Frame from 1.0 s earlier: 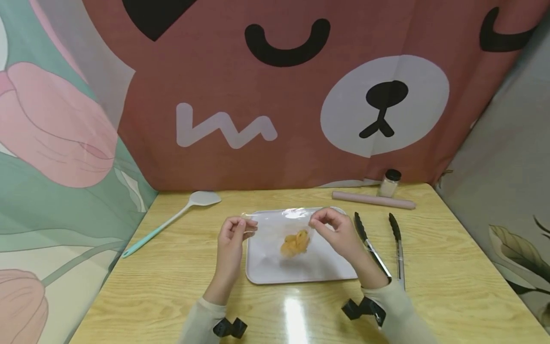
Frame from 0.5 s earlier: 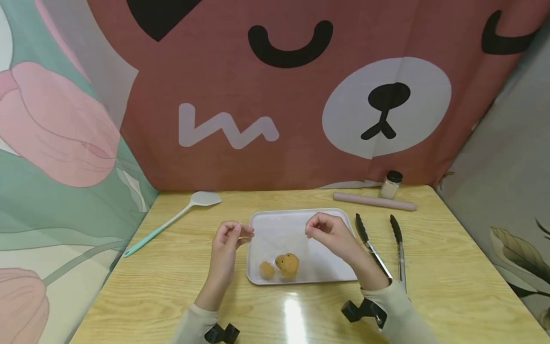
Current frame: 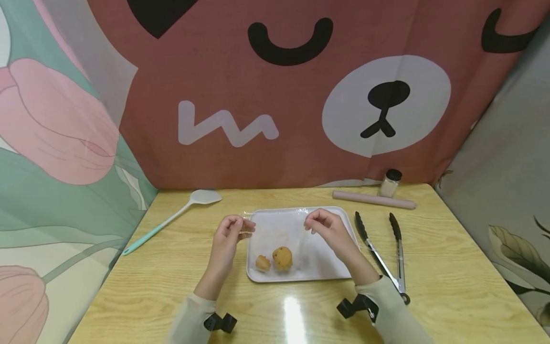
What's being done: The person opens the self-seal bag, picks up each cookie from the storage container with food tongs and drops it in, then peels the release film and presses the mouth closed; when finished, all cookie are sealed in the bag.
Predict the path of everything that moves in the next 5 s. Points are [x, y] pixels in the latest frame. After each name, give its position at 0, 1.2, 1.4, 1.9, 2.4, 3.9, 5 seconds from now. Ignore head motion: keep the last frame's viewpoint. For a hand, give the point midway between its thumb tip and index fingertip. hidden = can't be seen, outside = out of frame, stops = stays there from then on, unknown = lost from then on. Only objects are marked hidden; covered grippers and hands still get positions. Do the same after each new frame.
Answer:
clear self-seal bag with cookies: [277, 244] [275, 245] [274, 244] [275, 250] [277, 248] [278, 250] [273, 255]
left hand: [246, 222] [250, 222] [247, 222] [245, 225] [250, 223] [255, 232] [242, 240]
right hand: [309, 223] [292, 215] [297, 215] [307, 224] [308, 226] [310, 232] [305, 236]

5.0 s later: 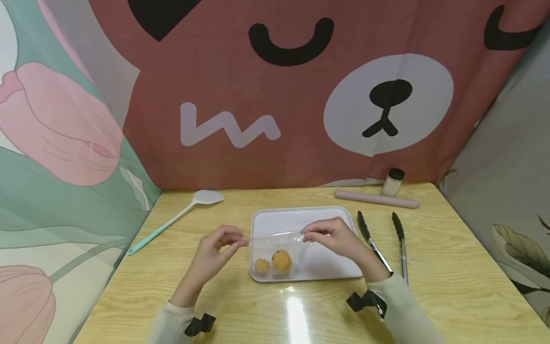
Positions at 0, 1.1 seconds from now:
clear self-seal bag with cookies: [275, 254] [219, 257]
left hand: [245, 240] [196, 224]
right hand: [307, 235] [245, 227]

